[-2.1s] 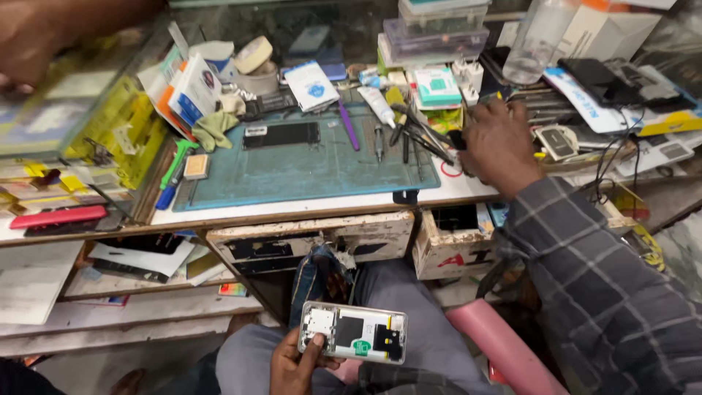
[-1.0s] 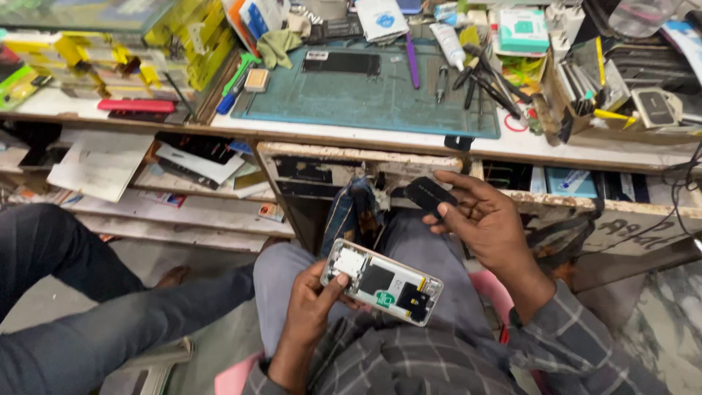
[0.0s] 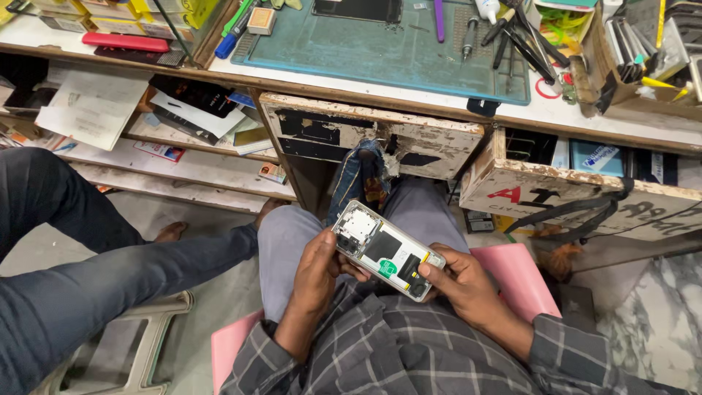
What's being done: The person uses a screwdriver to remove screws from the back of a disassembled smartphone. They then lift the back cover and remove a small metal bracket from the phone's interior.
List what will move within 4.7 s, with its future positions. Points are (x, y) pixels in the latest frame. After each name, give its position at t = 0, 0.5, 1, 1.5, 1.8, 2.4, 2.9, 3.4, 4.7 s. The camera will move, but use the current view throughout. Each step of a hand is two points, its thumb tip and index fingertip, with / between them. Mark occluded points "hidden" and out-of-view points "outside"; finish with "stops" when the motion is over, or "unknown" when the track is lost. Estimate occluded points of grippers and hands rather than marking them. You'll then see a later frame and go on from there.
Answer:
opened smartphone body: (387, 250) (388, 251) (388, 250) (386, 250) (387, 254) (396, 272) (386, 262) (388, 265) (387, 277)
flat black pry tool: hidden hidden hidden hidden (420, 246) (426, 265) (424, 262) (427, 269) (414, 233)
left hand: (328, 234)/(356, 239) (356, 251)/(359, 231) (341, 233)/(361, 227) (339, 232)/(360, 223) (342, 237)/(360, 221) (370, 252)/(386, 247) (351, 240)/(362, 235) (346, 256)/(367, 217) (390, 285)/(400, 241)
right hand: (423, 267)/(412, 271) (426, 266)/(413, 270) (455, 246)/(421, 258) (455, 249)/(421, 256) (419, 292)/(424, 271) (422, 293)/(424, 271) (424, 293)/(422, 270) (436, 304)/(424, 275) (417, 275)/(413, 253)

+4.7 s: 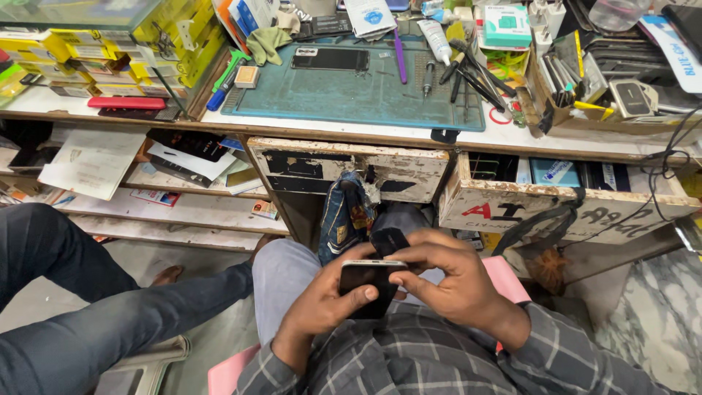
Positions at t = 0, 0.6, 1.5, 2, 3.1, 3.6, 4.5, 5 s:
opened smartphone body: (371, 285) (364, 285) (370, 283) (374, 292) (377, 301) (381, 301) (389, 308) (400, 308)
flat black pry tool: (391, 241) (429, 255) (425, 270) (428, 289) (405, 317) (416, 314) (400, 329) (406, 330)
left hand: (374, 292)/(381, 252) (377, 287)/(384, 277) (383, 290)/(386, 273) (384, 298)/(393, 275) (386, 304)/(393, 284) (396, 305)/(401, 286) (407, 329)/(407, 295) (420, 321)/(420, 298)
right hand: (396, 279)/(391, 260) (416, 269)/(413, 260) (410, 281)/(408, 268) (416, 293)/(413, 276) (426, 313)/(405, 289) (435, 304)/(413, 286) (419, 320)/(406, 295) (435, 327)/(413, 299)

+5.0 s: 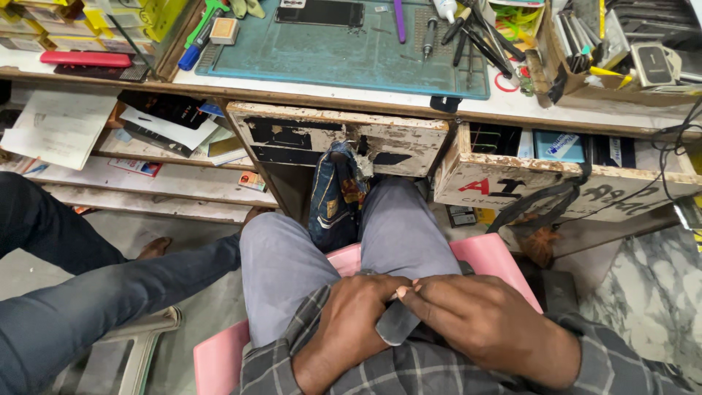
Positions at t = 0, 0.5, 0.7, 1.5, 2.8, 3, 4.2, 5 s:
opened smartphone body: (393, 297) (412, 316) (407, 312) (404, 287) (377, 301) (379, 301) (350, 302) (378, 283)
flat black pry tool: (398, 321) (384, 348) (376, 338) (416, 298) (436, 286) (430, 293) (357, 320) (405, 220)
left hand: (413, 311)/(414, 287) (421, 324)/(433, 298) (416, 317)/(431, 294) (393, 318)/(413, 281) (360, 320)/(374, 289) (365, 315)/(376, 293) (363, 331)/(378, 292) (386, 261)/(390, 240)
right hand: (429, 319)/(407, 289) (433, 330)/(451, 307) (431, 318)/(445, 301) (445, 301)/(431, 275) (451, 287)/(440, 274) (455, 291)/(437, 278) (383, 313)/(368, 298) (400, 237)/(408, 221)

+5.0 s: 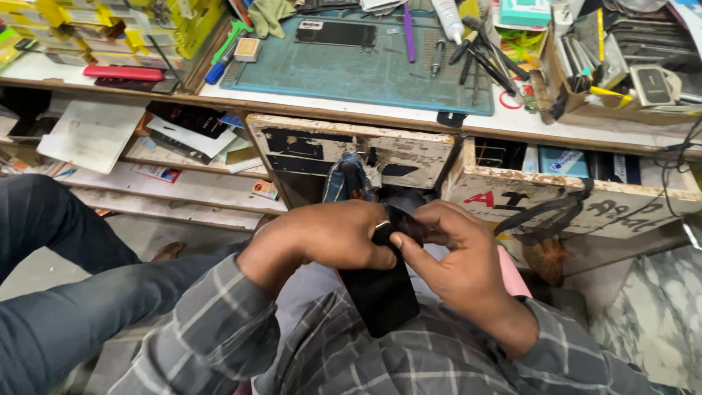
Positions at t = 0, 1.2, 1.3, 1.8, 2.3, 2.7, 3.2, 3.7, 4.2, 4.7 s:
opened smartphone body: (377, 285) (407, 291) (408, 291) (416, 307) (431, 281) (440, 289) (441, 287) (414, 272) (380, 280) (391, 282)
flat black pry tool: (404, 225) (430, 244) (427, 248) (403, 263) (426, 231) (439, 251) (442, 245) (445, 241) (424, 277) (409, 255)
left hand: (385, 265)/(391, 245) (433, 265)/(422, 260) (435, 265)/(424, 258) (440, 275)/(426, 264) (433, 294)/(436, 254) (440, 303)/(438, 253) (437, 298)/(447, 257) (387, 264)/(385, 248) (367, 266)/(373, 252) (388, 271)/(391, 264)
right hand: (398, 241)/(407, 226) (445, 249)/(437, 232) (452, 251)/(434, 233) (428, 255)/(412, 244) (451, 231)/(438, 221) (458, 252)/(441, 238) (454, 255)/(443, 243) (457, 254)/(453, 240) (428, 290)/(430, 282) (410, 264)/(411, 255)

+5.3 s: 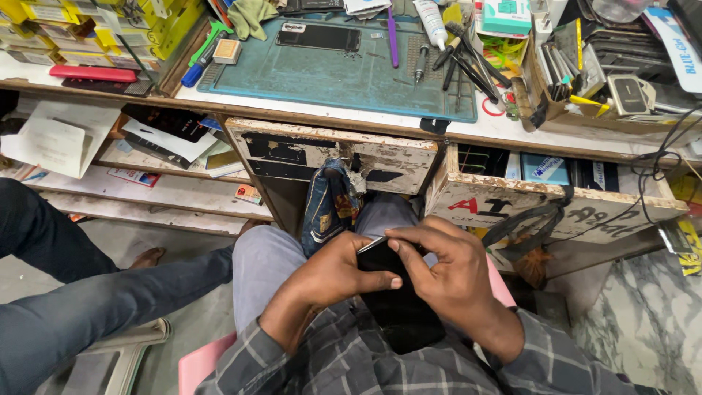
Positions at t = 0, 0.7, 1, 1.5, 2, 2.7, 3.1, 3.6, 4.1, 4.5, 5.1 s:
opened smartphone body: (398, 296) (401, 295) (408, 284) (411, 291) (394, 278) (388, 279) (366, 245) (402, 308) (384, 294) (360, 271) (317, 260)
flat black pry tool: (400, 251) (401, 233) (398, 225) (367, 231) (474, 79) (479, 137) (477, 128) stops
left hand: (397, 285)/(401, 272) (392, 275)/(404, 262) (401, 266)/(411, 258) (408, 270)/(411, 261) (384, 256)/(388, 248) (378, 258)/(384, 250) (370, 258)/(373, 236) (393, 340)/(422, 327) (336, 303)/(377, 284) (286, 239)/(343, 228) (256, 254)/(313, 217)
right hand: (395, 247)/(391, 232) (398, 244)/(393, 235) (411, 231)/(409, 218) (385, 235)/(383, 224) (484, 82)/(481, 66) (468, 147)/(479, 126) (441, 244)/(400, 255) (423, 268)/(395, 260) (413, 260)/(386, 251) (382, 245)/(358, 240) (327, 306)/(335, 227)

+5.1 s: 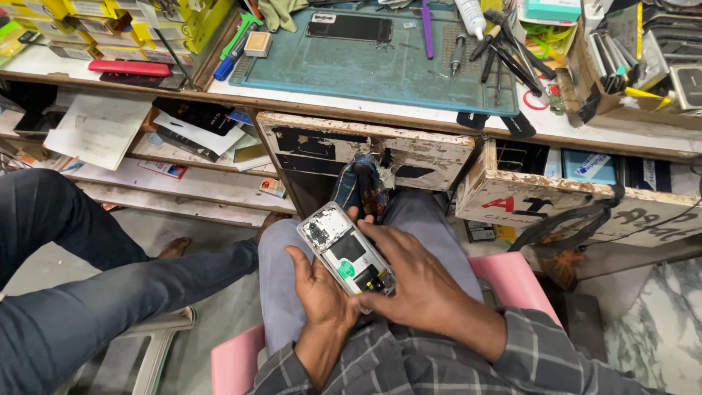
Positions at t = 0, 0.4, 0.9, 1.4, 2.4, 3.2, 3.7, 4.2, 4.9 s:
opened smartphone body: (347, 256) (340, 254) (342, 249) (332, 245) (320, 239) (332, 250) (335, 251) (332, 242) (361, 248)
hollow silver phone frame: hidden hidden (342, 247) (331, 243) (321, 234) (386, 90) (355, 23) (356, 29) (361, 13)
left hand: (286, 247)/(342, 212) (288, 242)/(320, 204) (285, 243)/(317, 201) (272, 244)/(300, 197) (253, 245)/(279, 193) (275, 238)/(305, 199) (276, 233)/(311, 197) (279, 223)/(312, 192) (302, 224)/(352, 189)
right hand: (357, 304)/(367, 223) (356, 309)/(359, 227) (358, 300)/(364, 222) (352, 303)/(363, 222) (357, 300)/(380, 217) (414, 156)/(428, 74) (385, 56)/outside (387, 62)/outside (390, 177)/(379, 130)

